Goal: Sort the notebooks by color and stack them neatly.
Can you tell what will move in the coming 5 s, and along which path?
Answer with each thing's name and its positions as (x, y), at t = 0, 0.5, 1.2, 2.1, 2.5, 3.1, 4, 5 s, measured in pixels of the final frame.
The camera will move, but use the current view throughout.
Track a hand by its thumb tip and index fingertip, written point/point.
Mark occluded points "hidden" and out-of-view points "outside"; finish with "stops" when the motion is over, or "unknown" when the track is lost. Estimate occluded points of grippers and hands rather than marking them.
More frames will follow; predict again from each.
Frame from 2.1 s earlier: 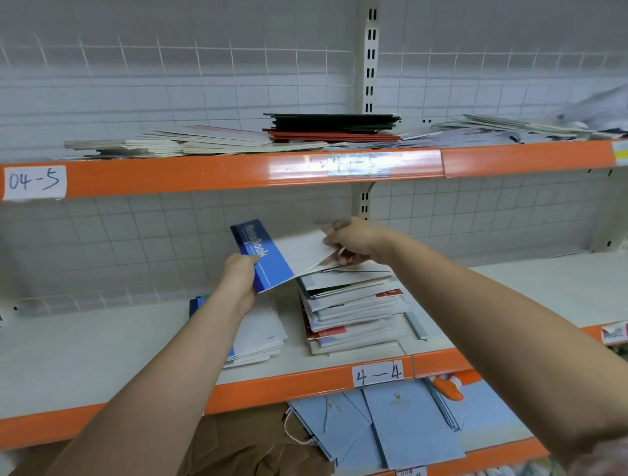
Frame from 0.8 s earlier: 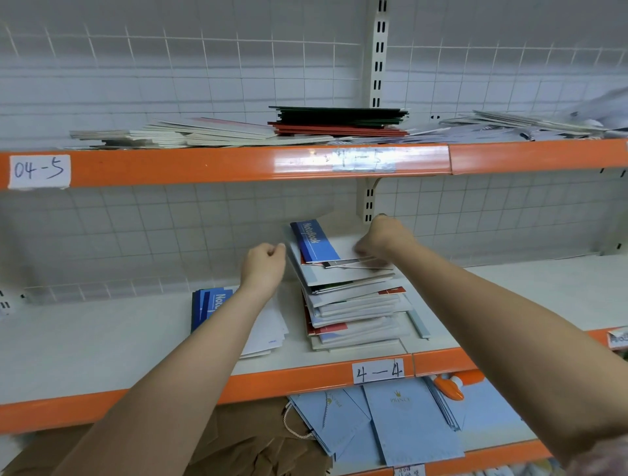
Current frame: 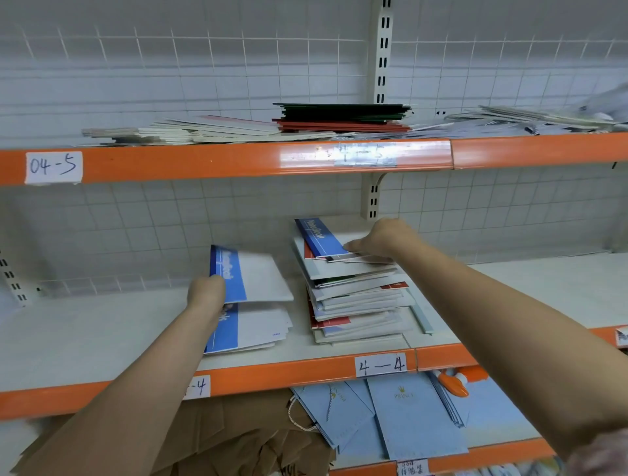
blue and white notebook: (248, 276) (254, 308) (254, 308) hidden hidden hidden hidden hidden
blue and white notebook: (339, 237) (336, 235) (280, 244) (258, 311) (258, 311) hidden hidden hidden
gray and white notebook: hidden hidden (349, 239) (328, 235) (286, 240) (248, 304) (251, 309) hidden
red and white notebook: hidden hidden hidden (352, 247) (352, 247) (346, 238) (276, 241) (247, 313)
left hand: (219, 287)/(227, 287) (246, 283)/(230, 284) (254, 261)/(259, 260) (269, 248)/(271, 257) (258, 247)/(259, 242) (224, 308)/(200, 298) (252, 242)/(256, 242) (251, 254)/(250, 270)
right hand: (345, 243)/(374, 241) (374, 237)/(376, 238) (359, 242)/(380, 235) (368, 228)/(360, 232) (353, 225)/(363, 232) (355, 240)/(386, 227) (342, 235)/(360, 234) (348, 234)/(340, 239)

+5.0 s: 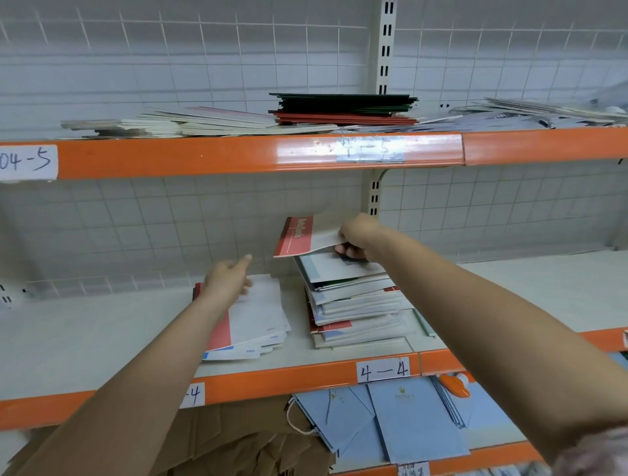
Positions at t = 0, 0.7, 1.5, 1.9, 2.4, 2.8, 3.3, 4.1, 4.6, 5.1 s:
red and white notebook: (316, 234) (241, 284) (234, 299) (234, 299) (234, 299) (234, 299) (234, 299) hidden hidden hidden
pale notebook with cover photo: (339, 266) (339, 266) (361, 242) (412, 237) (451, 273) (446, 300) (433, 313) stops
gray and white notebook: hidden hidden hidden (334, 247) (347, 243) (348, 240) (338, 240) (248, 300) (254, 310) (254, 310)
gray and white notebook: hidden hidden hidden hidden hidden hidden hidden (347, 246) (353, 239) (279, 243)
left hand: (247, 255)/(246, 272) (205, 294)/(211, 294) (303, 237)/(306, 256) (337, 248)/(310, 257) (326, 243)/(311, 240) (322, 241)/(315, 233) (306, 242)/(308, 240) (218, 300)/(220, 298) (260, 267)/(247, 272) (249, 255)/(255, 250)
right hand: (350, 234)/(341, 239) (342, 244)/(382, 237) (393, 232)/(397, 230) (450, 242)/(444, 236) (488, 273)/(480, 265) (470, 296)/(467, 279) (422, 273)/(431, 275) (358, 252)/(383, 247) (393, 230)/(388, 234) (355, 239)/(375, 238)

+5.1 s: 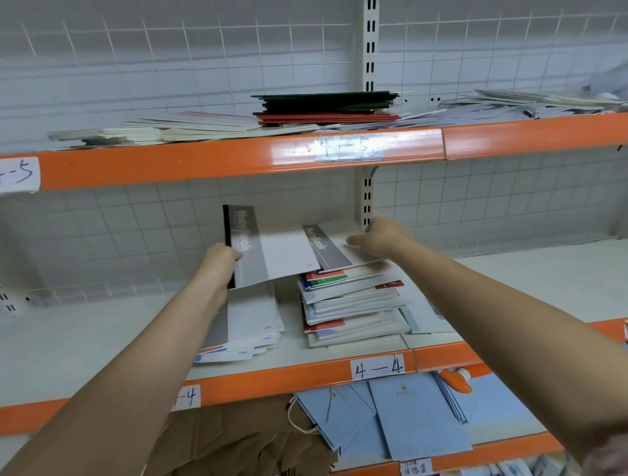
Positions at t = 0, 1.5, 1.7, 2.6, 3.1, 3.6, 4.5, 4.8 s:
gray and white notebook: (269, 244) (240, 321) hidden hidden hidden hidden hidden hidden
gray and white notebook: (339, 245) (252, 261) (235, 298) (240, 305) (240, 305) hidden hidden hidden
blue and white notebook: hidden (337, 246) (338, 245) (342, 244) (270, 251) (238, 306) (245, 322) (245, 322)
green and white notebook: hidden hidden hidden hidden (342, 249) (340, 249) (288, 244) (247, 279)
left hand: (241, 257)/(247, 251) (223, 272)/(228, 267) (209, 294)/(213, 297) (300, 246)/(307, 262) (236, 263)/(244, 259) (209, 306)/(200, 304) (259, 257)/(264, 247) (213, 289)/(223, 285)
right hand: (346, 237)/(366, 235) (348, 249)/(376, 245) (355, 248)/(373, 244) (389, 220)/(388, 228) (356, 230)/(370, 238) (374, 242)/(382, 239) (357, 229)/(359, 233) (346, 253)/(377, 244)

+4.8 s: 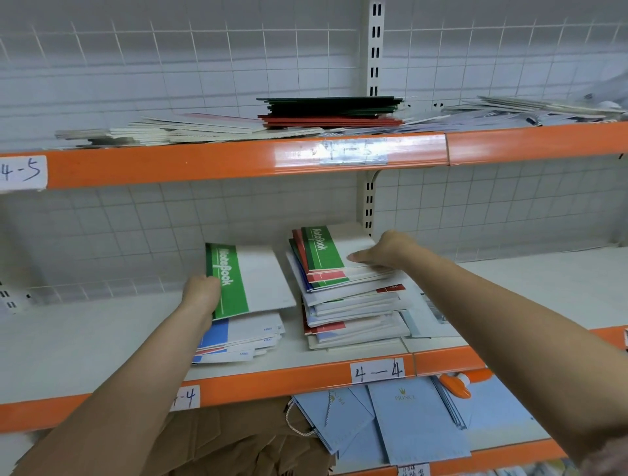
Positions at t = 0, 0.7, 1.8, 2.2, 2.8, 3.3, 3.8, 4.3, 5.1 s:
green and white notebook: (248, 280) (253, 312) hidden hidden hidden hidden hidden hidden hidden
green and white notebook: (339, 246) (312, 235) (239, 302) (252, 308) hidden hidden hidden hidden hidden
red and white notebook: (339, 273) (339, 273) (335, 251) (296, 242) (239, 297) (255, 304) (255, 304) hidden hidden
red and white notebook: hidden hidden hidden (333, 262) (333, 262) (330, 252) (288, 243) (245, 298) (258, 308)
red and white notebook: hidden hidden hidden hidden hidden hidden (334, 263) (334, 263) (299, 242)
left hand: (214, 289)/(224, 286) (266, 247)/(271, 258) (216, 303)/(191, 294) (277, 245)/(281, 253) (208, 295)/(211, 297) (232, 279)/(232, 271) (262, 256)/(264, 247) (225, 301)/(203, 296) (277, 250)/(278, 241)
right hand: (347, 255)/(379, 247) (355, 232)/(356, 226) (359, 252)/(373, 250) (336, 237)/(334, 237) (340, 256)/(370, 263) (371, 244)/(372, 240) (340, 234)/(339, 238) (344, 255)/(373, 248) (337, 236)/(335, 238)

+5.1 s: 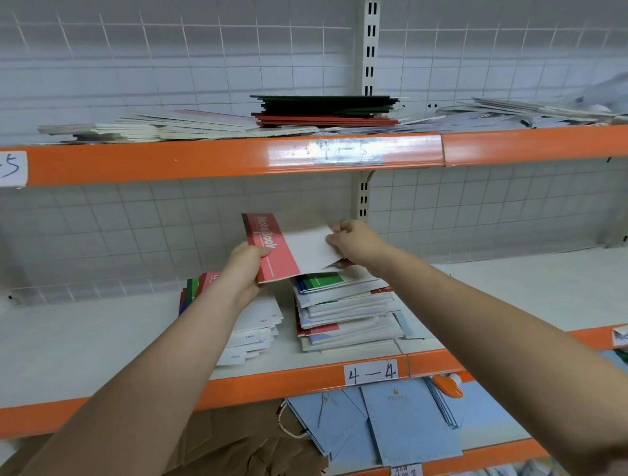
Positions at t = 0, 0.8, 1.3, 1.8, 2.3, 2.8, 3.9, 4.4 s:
red and white notebook: (292, 243) (231, 301) (216, 297) (216, 297) (216, 297) (216, 297) hidden hidden
green and white notebook: (334, 278) (327, 258) (315, 260) (315, 259) (324, 256) (278, 256) (180, 309) (180, 309)
blue and white notebook: hidden hidden hidden hidden hidden hidden (326, 261) (303, 257)
left hand: (270, 250)/(271, 242) (217, 298)/(187, 285) (287, 256)/(281, 270) (283, 266)/(282, 269) (298, 261)/(290, 256) (254, 263)/(257, 257) (260, 274)/(261, 282) (281, 261)/(277, 271)
right hand: (331, 237)/(329, 239) (351, 254)/(368, 240) (347, 253)/(359, 264) (346, 252)/(355, 265) (351, 240)/(354, 236) (340, 240)/(343, 246) (335, 267)/(363, 259) (333, 248)/(333, 254)

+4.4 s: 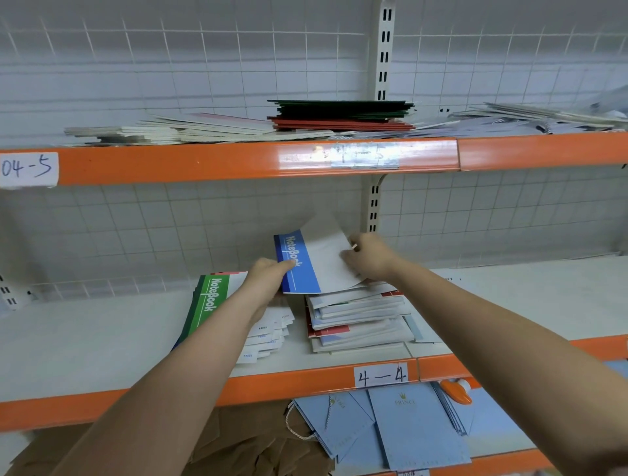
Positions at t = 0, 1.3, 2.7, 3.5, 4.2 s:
blue and white notebook: (316, 259) (231, 300) hidden hidden hidden
blue and white notebook: hidden (337, 260) (236, 299) (239, 318) hidden
blue and white notebook: hidden hidden (336, 262) (245, 269) (239, 301)
left hand: (293, 262)/(289, 272) (299, 267)/(301, 277) (249, 281)/(242, 274) (207, 282)/(216, 276) (234, 291)/(227, 278)
right hand: (344, 251)/(345, 257) (357, 260)/(377, 243) (371, 255)/(374, 246) (347, 265)/(379, 271) (359, 263)/(386, 261)

